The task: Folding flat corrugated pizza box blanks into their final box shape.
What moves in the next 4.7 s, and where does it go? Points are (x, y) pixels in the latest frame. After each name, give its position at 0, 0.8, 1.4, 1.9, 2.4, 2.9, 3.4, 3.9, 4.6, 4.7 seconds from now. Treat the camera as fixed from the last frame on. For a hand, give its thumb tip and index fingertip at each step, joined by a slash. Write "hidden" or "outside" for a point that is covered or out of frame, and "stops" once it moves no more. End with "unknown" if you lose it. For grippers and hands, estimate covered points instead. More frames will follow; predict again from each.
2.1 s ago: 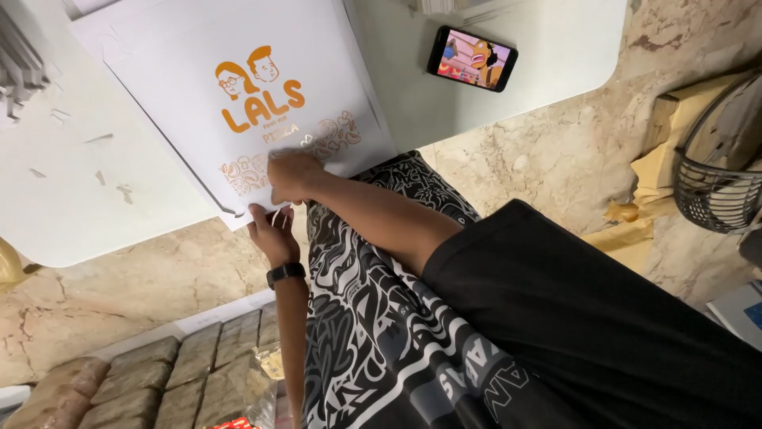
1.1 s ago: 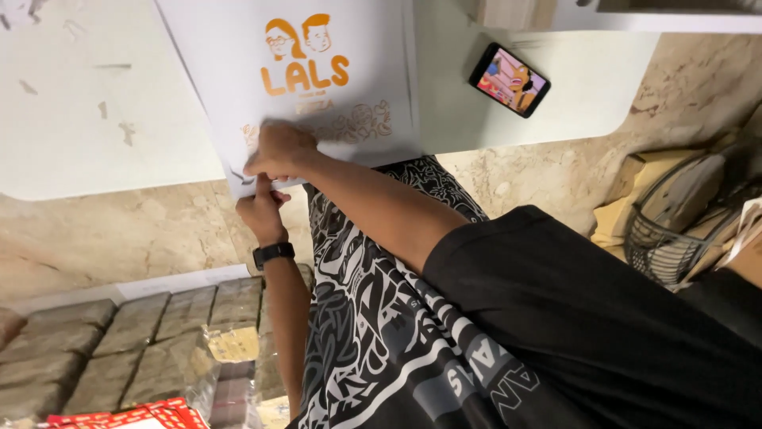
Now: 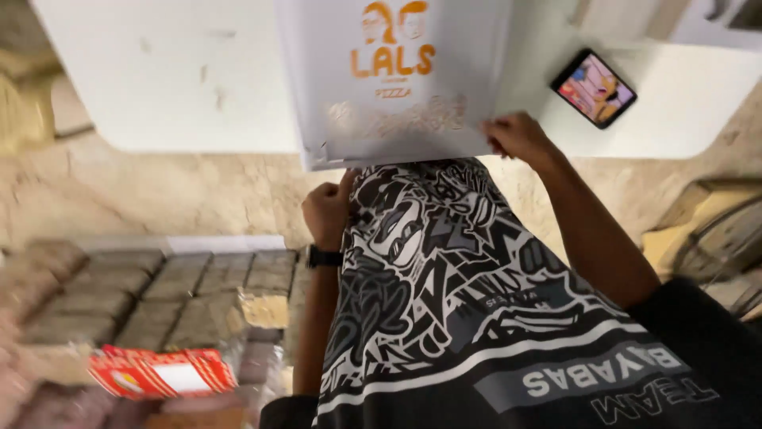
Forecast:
white LALS pizza box blanks: (393, 57) (389, 42) (383, 49) (392, 43) (397, 48) (454, 58) (422, 136) (387, 74) (367, 50) (368, 50)
left hand: (354, 175)/(345, 195) (454, 146)/(461, 69) (447, 147)/(448, 61) (446, 134)/(453, 62) (426, 153)/(441, 100) (409, 105)/(449, 51) (305, 175)/(240, 173) (335, 38)/(281, 39) (441, 148)/(436, 67) (441, 149)/(426, 58)
right hand: (483, 127)/(488, 144) (449, 162)/(443, 173) (448, 165)/(446, 179) (428, 155)/(444, 144) (449, 154)/(446, 154) (491, 140)/(511, 139) (503, 316)/(569, 396) (471, 161)/(487, 158) (433, 158)/(429, 176) (434, 161)/(437, 182)

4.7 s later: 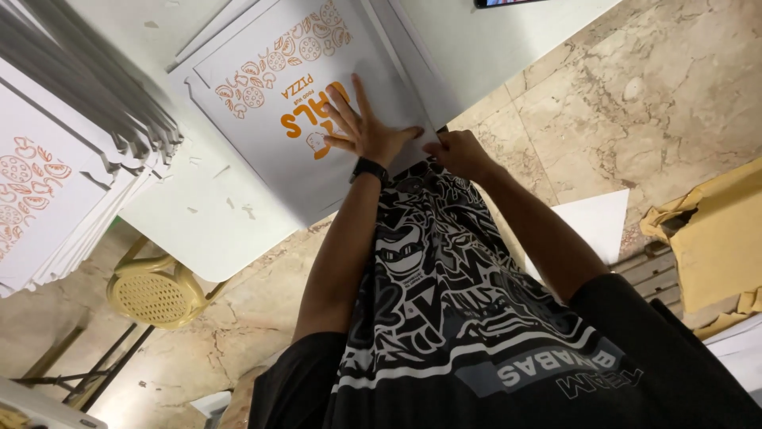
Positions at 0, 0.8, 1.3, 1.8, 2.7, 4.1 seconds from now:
white LALS pizza box blanks: (307, 107) (312, 104) (319, 98) (325, 101) (318, 101) (318, 103)
left hand: (421, 133)/(350, 77) (408, 129)/(367, 77) (294, 215)/(296, 216) (314, 194)/(313, 215) (325, 208)/(329, 219) (336, 201)/(362, 210)
right hand: (425, 146)/(441, 162) (429, 144)/(436, 159) (372, 149)/(377, 151) (310, 215)/(330, 201) (299, 219)/(322, 208) (313, 219)/(336, 204)

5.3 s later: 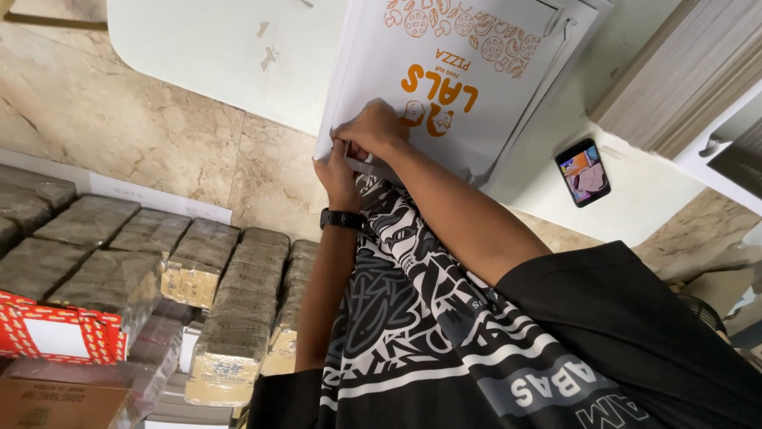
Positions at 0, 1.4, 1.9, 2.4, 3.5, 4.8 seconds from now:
white LALS pizza box blanks: (443, 81) (465, 84) (463, 80) (473, 90) (484, 82) (484, 82)
white cardboard offcut frame: hidden hidden hidden hidden (428, 179) (443, 184)
left hand: (340, 138)/(335, 141) (353, 131)/(319, 111) (345, 124)/(331, 111) (384, 38)/outside outside outside
right hand: (333, 132)/(351, 147) (479, 203)/(512, 175) (485, 196)/(494, 179) (483, 199)/(493, 182) (488, 198)/(492, 181) (506, 203)/(511, 183)

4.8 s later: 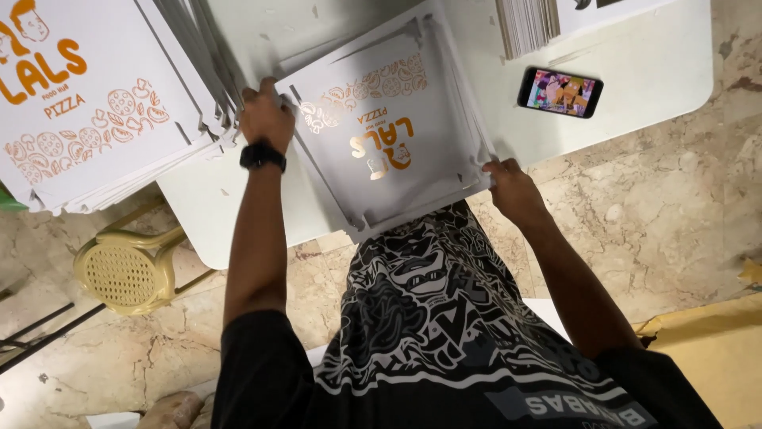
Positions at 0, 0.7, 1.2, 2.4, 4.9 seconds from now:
white cardboard offcut frame: (423, 211) (425, 212) (423, 213) (401, 237) (306, 147)
left hand: (280, 99)/(273, 80) (302, 110)/(283, 85) (283, 105)/(276, 70) (297, 118)/(299, 82) outside
right hand: (495, 185)/(485, 168) (496, 181)/(486, 166) (494, 182)/(485, 173) (470, 208)/(467, 192) (313, 47)/(324, 48)

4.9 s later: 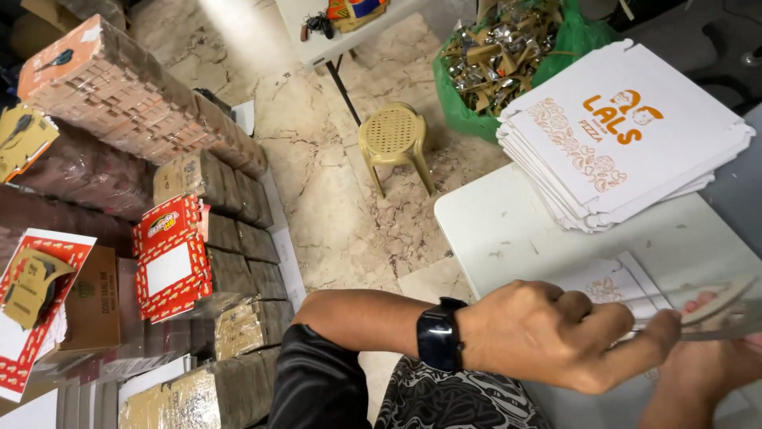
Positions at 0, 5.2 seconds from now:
white cardboard offcut frame: (702, 316) outside
left hand: (628, 321)/(672, 318) outside
right hand: (707, 300)/(711, 309) outside

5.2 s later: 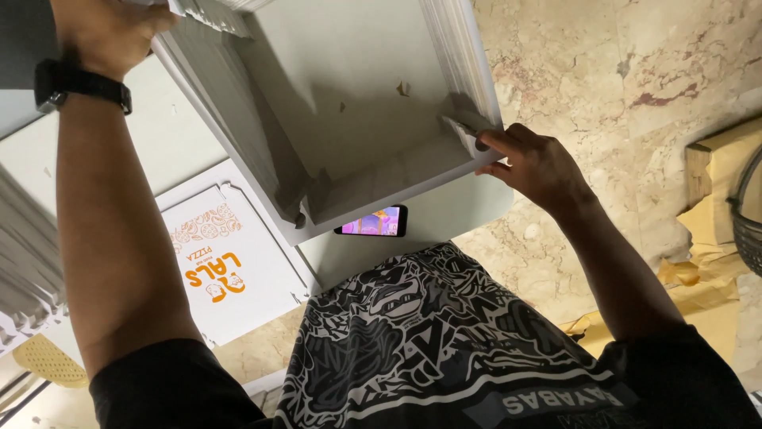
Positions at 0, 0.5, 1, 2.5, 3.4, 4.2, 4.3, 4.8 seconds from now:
white LALS pizza box blanks: (220, 265) (220, 265) (220, 265) (214, 282) (181, 294) (92, 343) outside outside
white cardboard offcut frame: (399, 193) (399, 196) (398, 170) stops
right hand: (481, 173)/(482, 142) (488, 164)/(489, 139) (506, 168)/(520, 120) (274, 287)/(294, 267) (269, 302)/(265, 293) outside outside outside

